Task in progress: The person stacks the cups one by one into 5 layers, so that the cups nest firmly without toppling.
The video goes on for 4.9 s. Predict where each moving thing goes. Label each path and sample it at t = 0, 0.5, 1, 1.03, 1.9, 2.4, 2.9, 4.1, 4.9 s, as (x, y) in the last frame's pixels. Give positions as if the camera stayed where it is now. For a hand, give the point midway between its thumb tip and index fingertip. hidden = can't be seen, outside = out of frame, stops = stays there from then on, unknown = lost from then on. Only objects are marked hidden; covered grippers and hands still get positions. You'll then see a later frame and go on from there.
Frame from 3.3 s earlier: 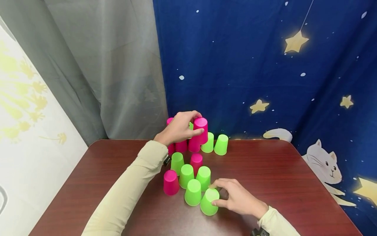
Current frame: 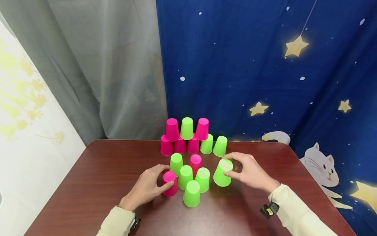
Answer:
green plastic cup: (223, 172) (224, 156) (221, 139) (221, 138) (217, 130) stops
pink plastic cup: (170, 184) (170, 184) (170, 186) (170, 186) (170, 186) (170, 187) (169, 187) (165, 175) (175, 126)
left hand: (168, 176) (169, 179) (169, 181) (169, 182) (169, 182) (168, 182) (166, 183) (161, 171) (171, 119)
right hand: (220, 168) (220, 150) (218, 133) (217, 132) (214, 123) (214, 124) (219, 120) (206, 156) (199, 176)

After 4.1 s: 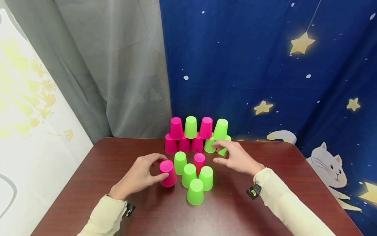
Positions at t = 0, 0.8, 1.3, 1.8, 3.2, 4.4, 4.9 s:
pink plastic cup: (168, 173) (178, 124) (182, 113) stops
green plastic cup: (206, 178) (206, 179) (206, 179) (206, 179) (212, 162) (209, 133) (204, 118)
left hand: (164, 168) (174, 118) (178, 105) (178, 104) (180, 174) (195, 190) (195, 189)
right hand: (209, 155) (202, 174) (202, 175) (201, 174) (210, 158) (205, 128) (201, 111)

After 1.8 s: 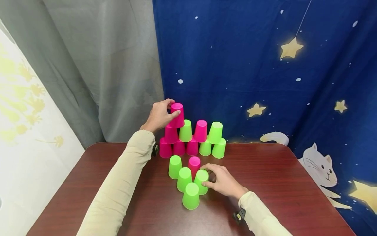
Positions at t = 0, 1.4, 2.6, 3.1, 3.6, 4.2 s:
green plastic cup: (201, 182) (207, 165) (204, 136) (199, 121) (196, 114) (193, 114)
left hand: (173, 107) (176, 178) (191, 194) stops
right hand: (197, 177) (205, 160) (200, 131) (196, 114) (193, 106) (190, 106)

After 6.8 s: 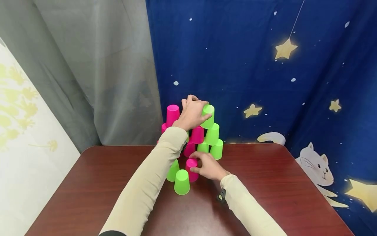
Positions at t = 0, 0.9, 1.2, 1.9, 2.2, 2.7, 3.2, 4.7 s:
pink plastic cup: (192, 170) (192, 169) (192, 169) (196, 161) (199, 154) (201, 136) (204, 121) (199, 97)
left hand: (207, 109) (204, 109) (196, 111) (176, 166) (177, 176) (180, 177) stops
right hand: (186, 164) (186, 164) (187, 164) (192, 156) (194, 148) (197, 130) (200, 112) (197, 87)

